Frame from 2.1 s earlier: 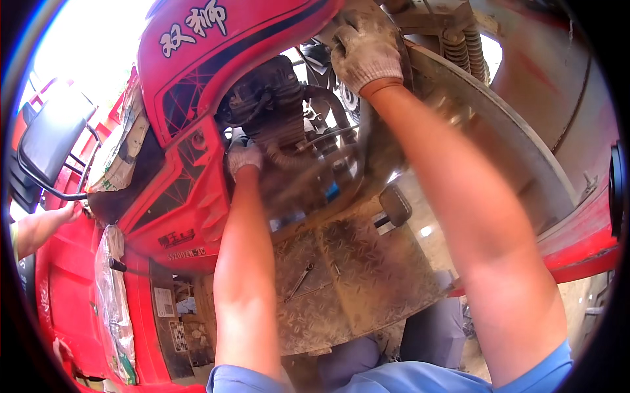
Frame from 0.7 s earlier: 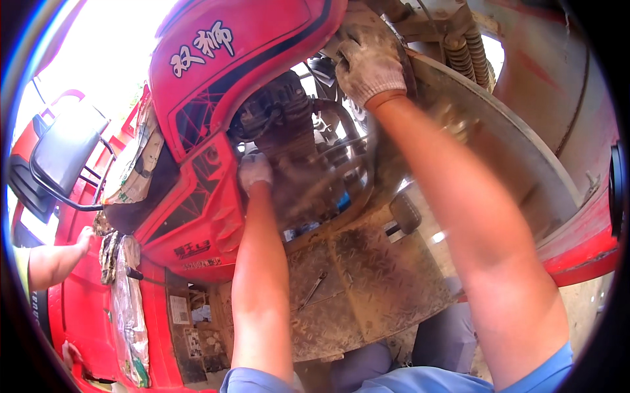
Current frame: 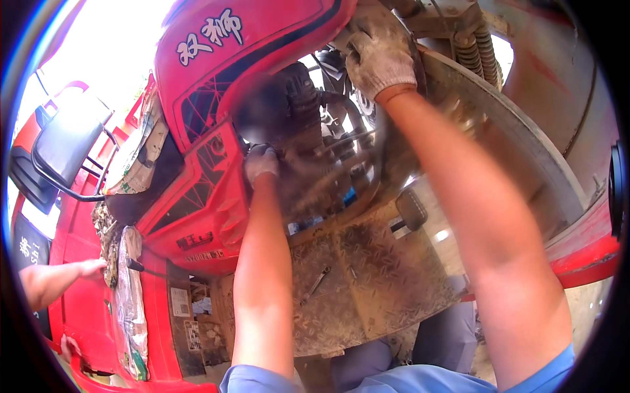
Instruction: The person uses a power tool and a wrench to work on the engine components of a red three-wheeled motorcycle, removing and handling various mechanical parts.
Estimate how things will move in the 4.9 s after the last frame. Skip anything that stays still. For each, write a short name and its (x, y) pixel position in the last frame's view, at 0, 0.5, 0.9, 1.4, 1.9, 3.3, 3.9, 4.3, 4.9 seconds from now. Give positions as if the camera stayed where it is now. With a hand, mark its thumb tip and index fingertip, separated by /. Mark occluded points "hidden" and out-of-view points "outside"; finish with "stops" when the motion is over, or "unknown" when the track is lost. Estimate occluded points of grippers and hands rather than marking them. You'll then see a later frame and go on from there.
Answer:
left hand: (264, 149)/(262, 150) (271, 140)/(261, 144) (260, 136)/(253, 142) (266, 134)/(260, 134) (268, 144)/(264, 145) (277, 138)/(273, 143) (264, 140)/(261, 138) (262, 147)/(259, 140) (259, 151)/(259, 143)
right hand: (350, 54)/(355, 41) (353, 34)/(358, 25) (359, 43)/(367, 34) (354, 48)/(360, 36) (402, 58)/(400, 40) (372, 41)/(375, 21) (347, 61)/(341, 35) (345, 66)/(337, 31) (347, 66)/(340, 33)

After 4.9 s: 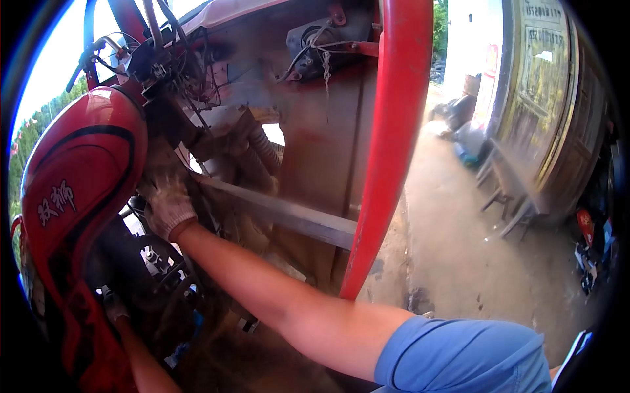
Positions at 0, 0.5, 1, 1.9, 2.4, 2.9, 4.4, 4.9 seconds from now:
right hand: (150, 210)/(141, 180) (150, 210)/(141, 181) (150, 209)/(141, 179) (150, 208)/(142, 180) (150, 211)/(143, 182) (150, 207)/(142, 180) (153, 197)/(153, 182) (143, 187)/(149, 174)

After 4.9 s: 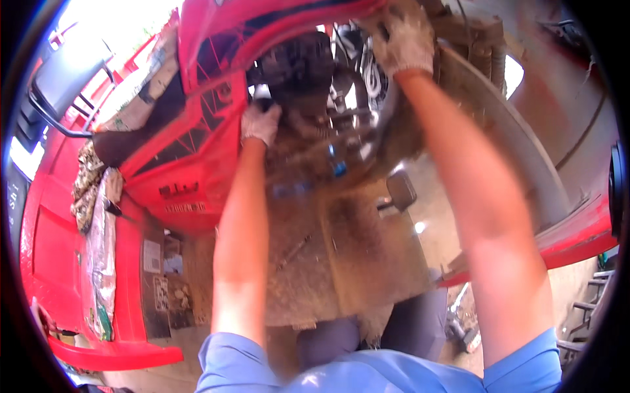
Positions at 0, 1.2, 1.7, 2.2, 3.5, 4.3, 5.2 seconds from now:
metal ring wrench: (293, 253) hidden hidden hidden (491, 390) hidden (591, 108)
cordless impact wrench: (461, 332) hidden hidden (446, 319) (517, 340) hidden hidden
left hand: (277, 103)/(268, 104) (344, 317)/(352, 308) (344, 314)/(356, 301) (330, 294)/(338, 285) outside/(491, 389) (542, 246)/(531, 244) (561, 146)/(554, 155)
right hand: (376, 21)/(386, 14) (379, 96)/(389, 92) (389, 284)/(393, 278) (455, 341)/(455, 338) outside unknown

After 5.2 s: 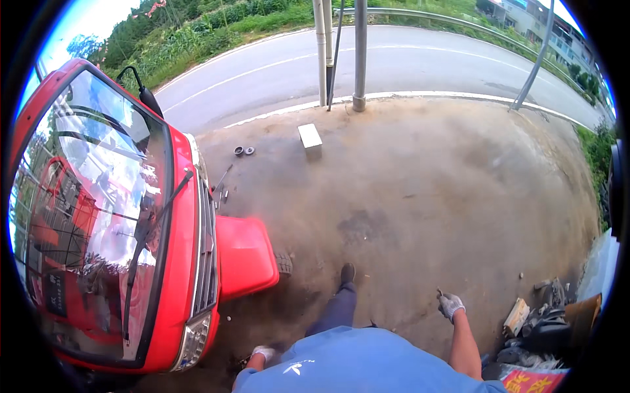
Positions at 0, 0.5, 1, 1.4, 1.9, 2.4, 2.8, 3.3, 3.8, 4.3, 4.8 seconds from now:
metal ring wrench: (441, 296) (407, 223) (351, 143) (261, 111) (191, 142) (163, 173) (158, 212) (151, 254) (156, 259) (161, 254) (166, 249)
left hand: (280, 340)/(277, 339) (265, 200)/(263, 204) (273, 217)/(274, 226) (247, 186)/(251, 192) (205, 169)/(208, 174) (194, 167)/(199, 169) (169, 209)/(170, 212) (174, 243)/(177, 246) (179, 248)/(184, 250) (169, 249)/(173, 252) (163, 253)/(166, 257)
right hand: (439, 298)/(437, 299) (398, 212)/(399, 217) (336, 131)/(339, 134) (247, 103)/(248, 106) (181, 131)/(182, 134) (152, 160)/(153, 164) (147, 202)/(148, 206) (147, 239)/(146, 242) (149, 246)/(149, 249) (147, 250)/(145, 255) (148, 249)/(147, 254)

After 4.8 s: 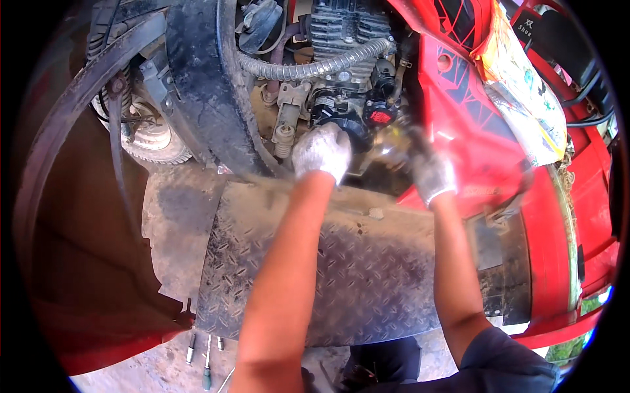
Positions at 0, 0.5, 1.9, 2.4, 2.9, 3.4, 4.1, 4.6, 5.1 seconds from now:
metal ring wrench: (358, 190) (345, 211) (345, 211) (351, 245) (357, 279) stops
long green-handled screwdriver: (208, 365) (208, 365) (208, 365) (208, 365) (208, 365) (208, 365) outside (441, 261) (416, 169)
heavy dark hammer: (246, 373) (246, 373) (246, 373) (246, 373) (246, 373) (246, 373) outside (448, 383) (484, 308)
left hand: (343, 134)/(334, 136) (351, 132)/(343, 136) (333, 125)/(328, 126) (307, 142)/(301, 141) outside outside outside (416, 355)/(397, 334) (422, 196)/(423, 200)
right hand: (415, 151)/(412, 135) (416, 149)/(414, 133) (407, 154)/(413, 132) (367, 289)/(369, 275) (376, 307)/(380, 274) outside outside outside/(443, 379) (470, 319)/(469, 305)

